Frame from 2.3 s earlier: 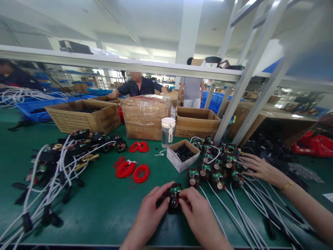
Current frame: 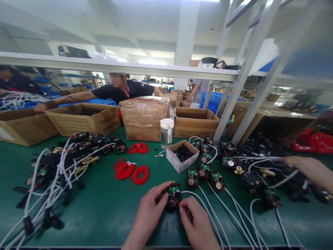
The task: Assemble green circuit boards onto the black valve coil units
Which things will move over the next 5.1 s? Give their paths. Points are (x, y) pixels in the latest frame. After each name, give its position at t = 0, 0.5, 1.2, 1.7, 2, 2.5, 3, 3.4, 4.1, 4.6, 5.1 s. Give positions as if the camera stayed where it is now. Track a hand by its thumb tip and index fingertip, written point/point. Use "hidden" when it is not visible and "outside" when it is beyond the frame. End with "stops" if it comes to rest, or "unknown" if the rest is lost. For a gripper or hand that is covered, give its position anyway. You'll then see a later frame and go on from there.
left hand: (167, 195)/(172, 183) (166, 205)/(172, 183) (166, 203)/(171, 183) (166, 206)/(171, 183) (168, 209)/(172, 183) (169, 207)/(171, 182) (167, 194)/(171, 181) (167, 194)/(171, 181) (167, 201)/(173, 183) (169, 207)/(172, 183) (169, 209)/(171, 183)
right hand: (182, 208)/(178, 212) (181, 210)/(177, 215) (182, 211)/(178, 214) (183, 205)/(180, 202) stops

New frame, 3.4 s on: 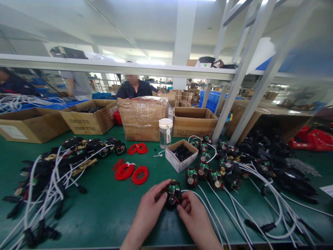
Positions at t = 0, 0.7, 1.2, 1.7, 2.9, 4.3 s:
left hand: (167, 193)/(171, 181) (166, 200)/(172, 182) (168, 206)/(171, 182) (169, 208)/(171, 182) (173, 205)/(171, 182) (172, 213)/(170, 181)

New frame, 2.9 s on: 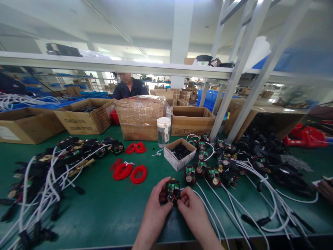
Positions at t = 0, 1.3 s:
left hand: (172, 203)/(170, 180) (170, 210)/(169, 180)

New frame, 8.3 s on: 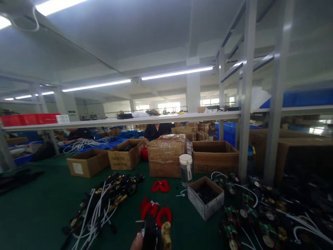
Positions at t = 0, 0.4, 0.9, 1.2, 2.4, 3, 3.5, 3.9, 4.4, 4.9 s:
black valve coil unit with green board and white cable: hidden hidden (194, 245) (194, 245) (203, 242) (203, 242) (203, 242) (203, 242) (202, 241) (205, 243)
short thin red wire: hidden hidden hidden hidden (154, 222) (169, 212) (189, 232) (194, 243) outside outside

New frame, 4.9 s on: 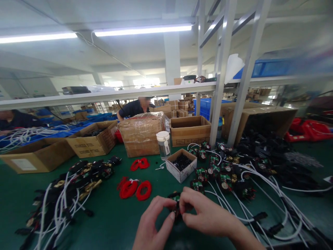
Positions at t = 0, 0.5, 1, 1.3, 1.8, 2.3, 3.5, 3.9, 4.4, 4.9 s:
left hand: (177, 213)/(179, 209) (178, 216)/(178, 222) (173, 211)/(171, 218) (173, 212)/(172, 219) (175, 215)/(172, 221) (172, 211)/(172, 217) (169, 204)/(172, 207) (168, 200)/(171, 203) (169, 198)/(172, 197) (169, 198)/(172, 197)
right hand: (189, 219)/(184, 217) (186, 221)/(182, 219) (182, 223)/(180, 221) (184, 216)/(181, 212) (182, 218)/(178, 214) (181, 209)/(180, 210) (183, 202)/(181, 205) (183, 200)/(181, 204) (183, 199)/(181, 203) (181, 198)/(179, 199)

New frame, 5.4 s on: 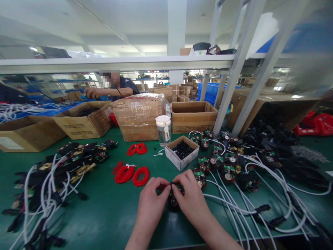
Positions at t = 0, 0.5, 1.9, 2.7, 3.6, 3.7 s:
left hand: (168, 185)/(170, 187) (168, 186)/(170, 187) (168, 203)/(169, 185) (173, 205)/(169, 185) (173, 207)/(170, 180) (172, 207)/(172, 181)
right hand: (176, 185)/(173, 184) (180, 183)/(177, 185) (186, 201)/(178, 182) (184, 203)/(178, 182) (180, 148)/(180, 147) (175, 151)/(177, 148)

